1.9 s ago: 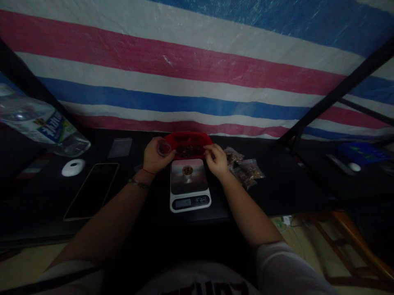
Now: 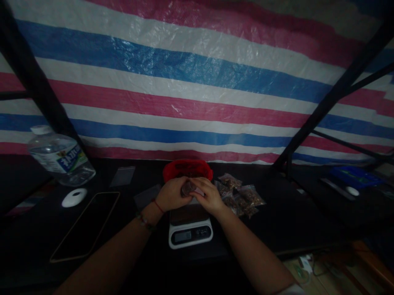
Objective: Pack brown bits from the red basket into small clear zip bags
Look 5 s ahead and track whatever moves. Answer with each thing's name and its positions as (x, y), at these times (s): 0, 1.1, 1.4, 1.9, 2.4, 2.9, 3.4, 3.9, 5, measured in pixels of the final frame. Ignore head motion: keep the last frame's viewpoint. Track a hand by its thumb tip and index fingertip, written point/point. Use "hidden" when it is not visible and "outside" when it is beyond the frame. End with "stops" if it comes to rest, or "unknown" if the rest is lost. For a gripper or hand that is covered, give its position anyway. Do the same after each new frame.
small clear measuring cup: (191, 188) (189, 188) (190, 184) (187, 201) stops
small clear zip bag: (185, 190) (181, 190) (179, 186) (162, 185) (162, 189) (181, 177) (184, 181) stops
left hand: (191, 195)/(192, 187) (190, 194)/(188, 183) (189, 191)/(185, 182) (160, 170)/(170, 170) (164, 173)/(176, 175) (181, 181)/(181, 172) (183, 179)/(183, 174) (180, 176)/(180, 175) (180, 177)/(180, 177)
right hand: (191, 194)/(188, 181) (192, 192)/(188, 182) (195, 190)/(192, 175) (187, 213)/(180, 191) (172, 180)/(167, 179) (187, 169)/(184, 167) (190, 176)/(189, 175) (193, 179)/(192, 180) (194, 178)/(194, 180)

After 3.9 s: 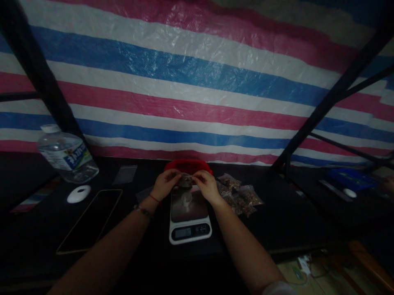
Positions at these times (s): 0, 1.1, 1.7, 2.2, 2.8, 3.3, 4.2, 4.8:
small clear zip bag: (185, 181) (186, 181) (186, 184) (188, 185) (187, 184) (220, 178) (222, 184) (222, 184)
small clear zip bag: (144, 195) (144, 195) (144, 195) (144, 195) (144, 195) (144, 195) (167, 166) (188, 167)
left hand: (181, 175)/(181, 174) (181, 176)/(181, 176) (185, 180)/(185, 179) (187, 182)/(188, 182) (183, 177)/(183, 178) (160, 173)/(157, 178) (164, 167)/(166, 162) (185, 177)/(185, 174)
right hand: (193, 177)/(192, 179) (194, 177)/(194, 179) (191, 180)/(190, 181) (190, 182)/(189, 183) (193, 178)/(192, 180) (227, 167)/(224, 168) (197, 178)/(194, 172) (196, 177)/(194, 179)

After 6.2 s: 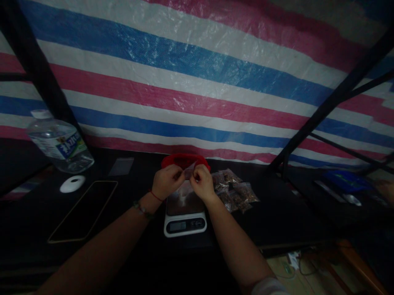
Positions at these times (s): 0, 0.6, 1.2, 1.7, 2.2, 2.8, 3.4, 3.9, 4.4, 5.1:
small clear measuring cup: (183, 195) (183, 195) (183, 195) (183, 195) (185, 193) (203, 168) (203, 166) (202, 165) (193, 172) (189, 171)
small clear zip bag: (189, 171) (183, 165) (185, 169) (181, 175) (150, 161) hidden hidden hidden (144, 178) (144, 178)
left hand: (185, 173)/(181, 176) (172, 166)/(172, 154) (175, 174)/(179, 159) (183, 185)/(187, 167) (155, 163)/(152, 160) (166, 166)/(162, 161) (169, 161)/(167, 160) (171, 164)/(168, 160) (187, 173)/(188, 173) (184, 173)/(186, 174)
right hand: (194, 175)/(193, 179) (192, 173)/(186, 169) (188, 176)/(187, 167) (182, 181)/(178, 174) (185, 202)/(179, 185) (201, 171)/(202, 164) (202, 167)/(204, 160) (200, 168)/(202, 159) (197, 172)/(195, 171) (189, 173)/(187, 172)

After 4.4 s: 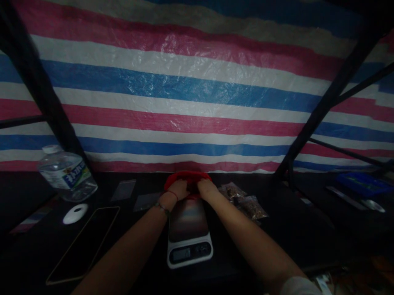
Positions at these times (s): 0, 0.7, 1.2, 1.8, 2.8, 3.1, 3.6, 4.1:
left hand: (189, 192)/(190, 191) (187, 191)/(188, 192) (186, 187)/(192, 184) (183, 192)/(185, 190) (187, 189)/(190, 186) (186, 186)/(190, 180) (185, 196)/(190, 193) (186, 198)/(191, 196)
right hand: (200, 189)/(198, 188) (192, 191)/(189, 190) (190, 192)/(187, 187) (199, 192)/(191, 187) (191, 195)/(186, 192) (191, 193)/(187, 187) (194, 191)/(191, 187) (196, 191)/(191, 186)

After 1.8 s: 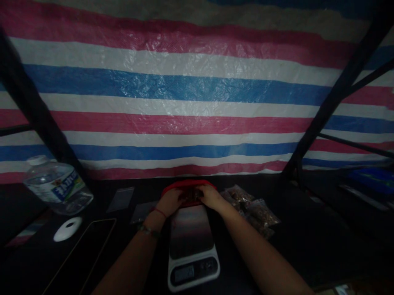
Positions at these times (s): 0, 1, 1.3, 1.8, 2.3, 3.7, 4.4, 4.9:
small clear measuring cup: (197, 194) (194, 194) (194, 192) (196, 192) (197, 191) (198, 191) (202, 186) (202, 195)
left hand: (184, 199)/(186, 196) (189, 196)/(191, 191) (187, 192)/(191, 185) (187, 203)/(191, 199) (187, 205)/(193, 203) (195, 190)/(204, 185) (193, 201)/(197, 202) (195, 203)/(192, 203)
right hand: (201, 197)/(193, 192) (193, 202)/(188, 198) (192, 200)/(188, 193) (196, 197)/(192, 193) (198, 197)/(193, 191) (195, 198)/(192, 189) (201, 192)/(199, 185) (204, 199)/(201, 191)

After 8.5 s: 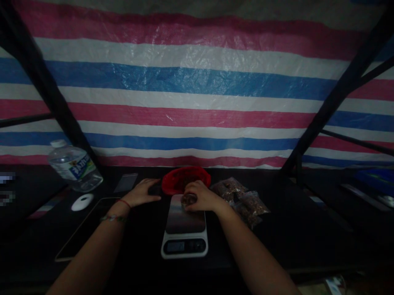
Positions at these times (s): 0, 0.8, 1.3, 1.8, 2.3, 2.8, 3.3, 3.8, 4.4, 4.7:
small clear measuring cup: (188, 201) (184, 203) (184, 203) (184, 203) (184, 203) (186, 189) (183, 190) (185, 185) (200, 181) (200, 183)
small clear zip bag: (155, 189) (167, 184) (172, 188) (162, 186) (165, 184) (172, 190) (175, 193) (172, 189) (153, 199) (151, 206)
left hand: (159, 197)/(161, 180) (184, 188)/(185, 167) (185, 194)/(186, 175) (174, 188)/(173, 177) (175, 187)/(174, 175) (181, 195)/(181, 184) (185, 199)/(183, 185) (181, 194)/(178, 182) (155, 207)/(159, 193) (171, 190)/(176, 185)
right hand: (187, 212)/(184, 198) (188, 181)/(182, 179) (187, 187)/(185, 183) (198, 180)/(194, 181) (188, 196)/(185, 187) (187, 196)/(184, 182) (185, 194)/(182, 185) (186, 192)/(186, 176) (200, 186)/(198, 174) (200, 187)/(198, 178)

